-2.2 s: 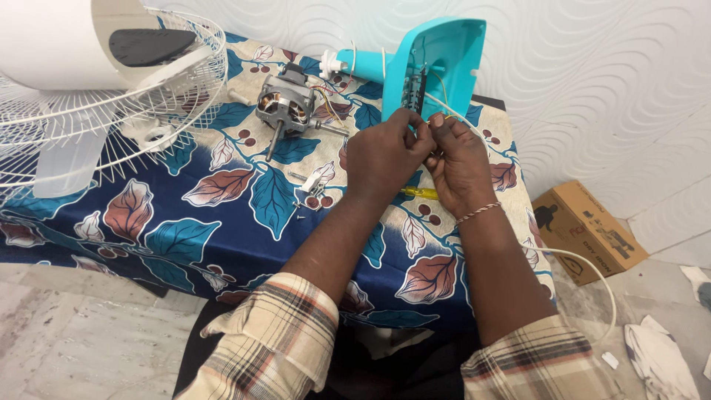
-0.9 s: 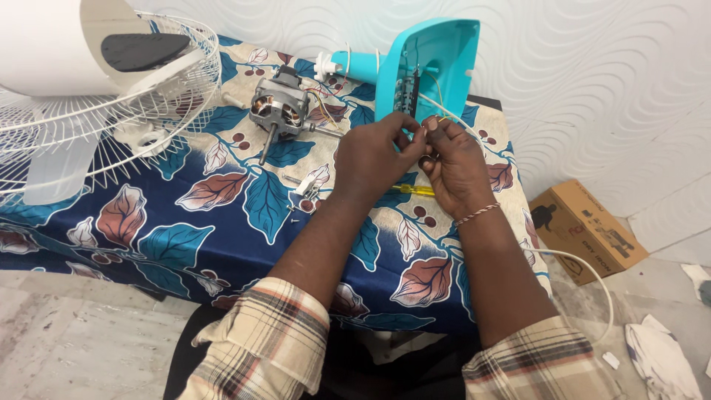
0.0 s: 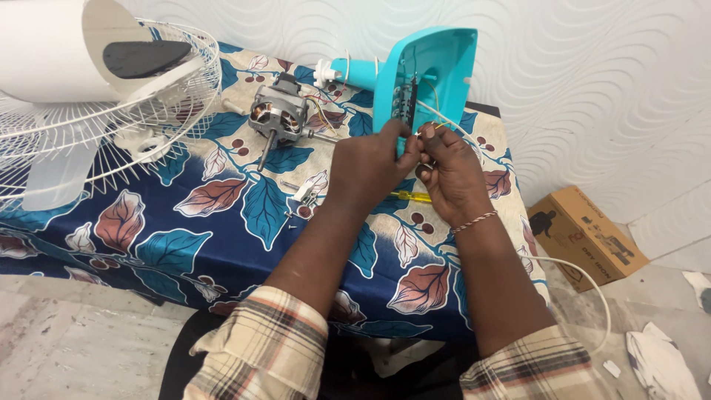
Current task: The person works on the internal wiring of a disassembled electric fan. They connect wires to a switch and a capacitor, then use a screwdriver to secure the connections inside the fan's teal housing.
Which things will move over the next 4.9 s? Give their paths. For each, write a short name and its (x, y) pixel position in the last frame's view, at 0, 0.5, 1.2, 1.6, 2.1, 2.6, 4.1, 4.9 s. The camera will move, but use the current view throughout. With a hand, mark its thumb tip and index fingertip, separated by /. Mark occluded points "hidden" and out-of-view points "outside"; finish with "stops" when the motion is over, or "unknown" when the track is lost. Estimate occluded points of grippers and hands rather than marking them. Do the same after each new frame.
left hand: (415, 139)/(401, 136) (416, 137)/(414, 139) (417, 139)/(410, 137) (414, 141)/(405, 135) (415, 141)/(401, 136) (411, 136)/(404, 140) (401, 134)/(395, 140) (407, 138)/(395, 134)
right hand: (429, 128)/(423, 134) (433, 127)/(425, 134) (430, 127)/(423, 129) (427, 127)/(421, 132) (425, 129)/(419, 131) (426, 126)/(419, 131) (419, 131)/(414, 130) (416, 129)/(410, 141)

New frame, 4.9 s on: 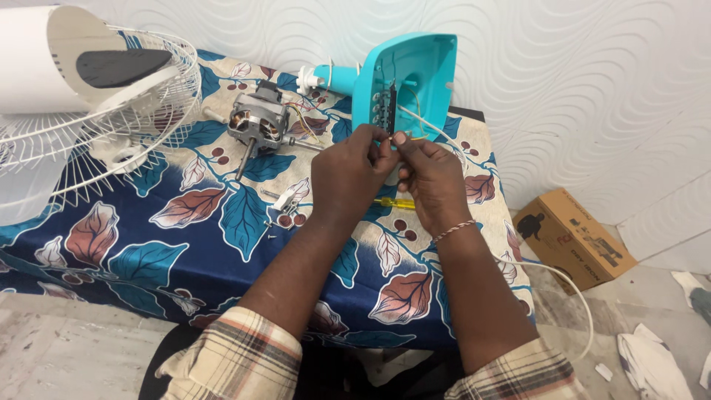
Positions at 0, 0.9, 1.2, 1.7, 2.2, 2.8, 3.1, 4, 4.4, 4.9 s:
left hand: (392, 144)/(379, 141) (396, 147)/(384, 140) (400, 147)/(388, 144) (400, 157)/(403, 145) (404, 153)/(412, 139) (421, 176)/(434, 167) (423, 177)/(436, 167) stops
right hand: (401, 135)/(395, 147) (404, 145)/(405, 152) (406, 146)/(400, 149) (415, 145)/(408, 151) (415, 157)/(414, 158) (438, 188)/(442, 185) (440, 181)/(443, 182) (448, 178)/(445, 180) (440, 179)/(445, 173) (447, 173)/(444, 176)

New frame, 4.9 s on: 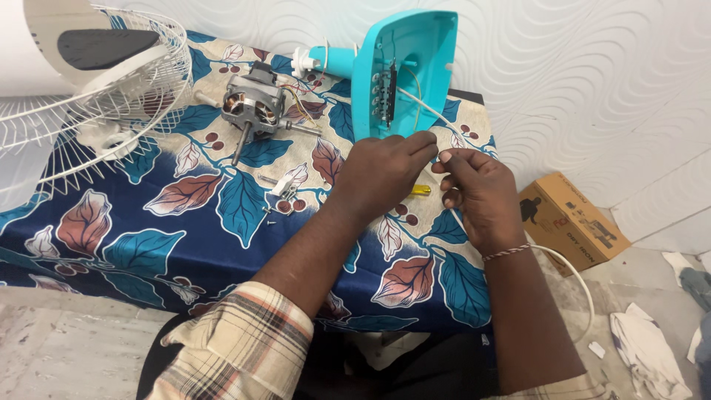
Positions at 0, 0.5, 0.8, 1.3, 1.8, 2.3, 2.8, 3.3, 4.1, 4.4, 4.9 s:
right hand: (445, 155)/(442, 158) (437, 158)/(437, 160) (439, 163)/(449, 159) (445, 160)/(451, 156) (448, 154)/(438, 166) (434, 158)/(440, 156) (439, 154)/(439, 157) (447, 149)/(438, 160) (436, 156)/(432, 163) (431, 165)/(439, 162) (448, 156)/(442, 159)

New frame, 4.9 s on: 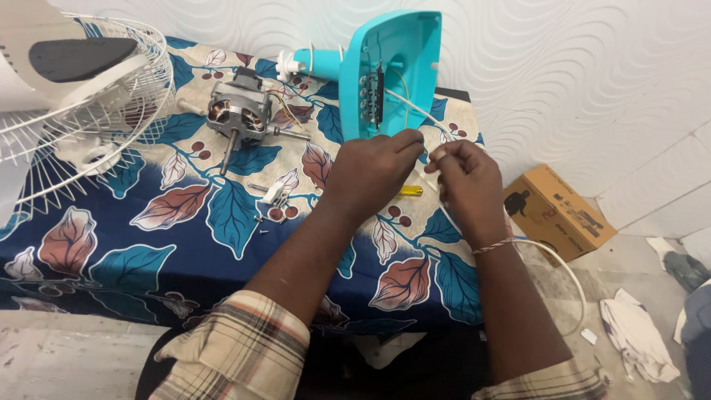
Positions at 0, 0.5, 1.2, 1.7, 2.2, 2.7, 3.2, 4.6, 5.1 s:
thin yellow wire: (405, 120) (403, 122) (406, 120) (405, 120) (406, 119) (410, 118) (409, 118) (411, 117) (410, 100)
white cylindrical capacitor: hidden hidden hidden hidden hidden hidden hidden (413, 142) (406, 127)
left hand: (412, 159)/(418, 151) (409, 164)/(417, 152) (411, 160)/(417, 150) (412, 161)/(417, 151) (415, 160)/(418, 151) (416, 158)/(417, 150) (414, 159)/(416, 151) (408, 144)/(408, 132) (393, 127)/(393, 109)
right hand: (439, 155)/(433, 158) (435, 150)/(433, 160) (440, 144)/(430, 159) (439, 150)/(433, 159) (428, 154)/(430, 161) (432, 154)/(430, 158) (432, 156)/(427, 158) (405, 156)/(407, 125) (403, 130)/(414, 98)

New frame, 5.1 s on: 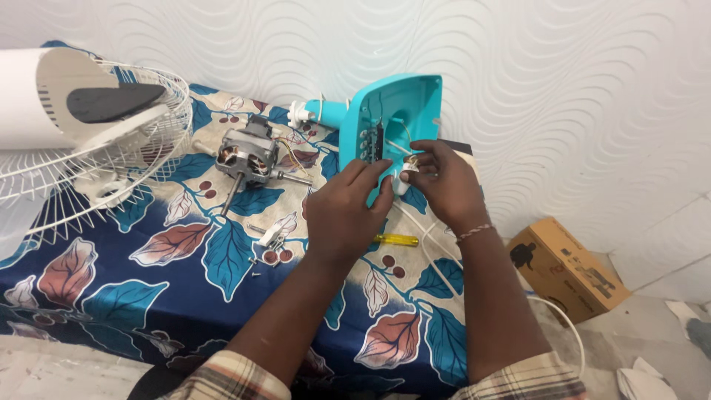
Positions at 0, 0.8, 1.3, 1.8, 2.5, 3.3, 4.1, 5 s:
teal fan base housing: (391, 133) (391, 133) (391, 133) (401, 144) (397, 146) (394, 145) (386, 150) (386, 147)
white cylindrical capacitor: (405, 176) (410, 156) (416, 150) (414, 143) (407, 143) (408, 137) (399, 139) (400, 140)
left hand: (388, 180)/(388, 163) (414, 187)/(409, 178) (417, 114)/(414, 109) (406, 121)/(409, 113) (394, 126)/(396, 105) (392, 125)/(394, 106) (384, 128)/(387, 113) (384, 129)/(388, 116)
right hand: (403, 178)/(415, 148) (425, 146)/(420, 147) (426, 154)/(421, 144) (429, 151)/(429, 144) (424, 150)/(424, 142) (426, 165)/(435, 165) (306, 262)/(297, 255) (317, 231)/(313, 221)

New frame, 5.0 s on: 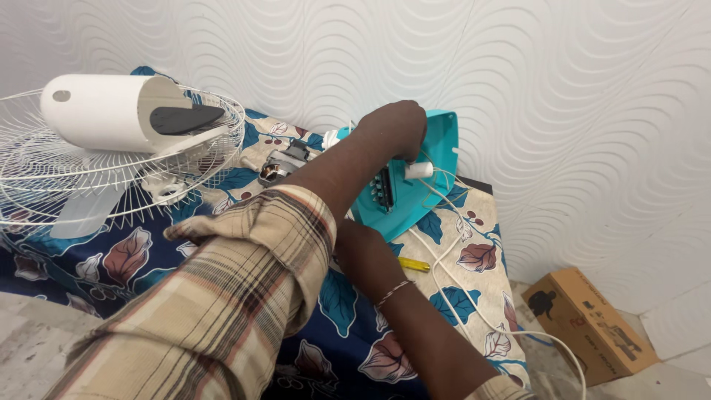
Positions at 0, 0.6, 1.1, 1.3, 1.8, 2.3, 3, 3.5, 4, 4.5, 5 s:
small metal screw: hidden hidden hidden (381, 202) (429, 163) (419, 164) (416, 163) (415, 159) (411, 161) (411, 161) hidden
right hand: (334, 245)/(331, 236) (368, 231)/(355, 219) (343, 257)/(336, 245) (388, 209)/(385, 199) (436, 165)/(435, 158) (419, 165)/(427, 157) (419, 164)/(425, 158) (417, 163)/(423, 158) (417, 163)/(422, 158) (415, 166)/(417, 158) (411, 171)/(409, 164)

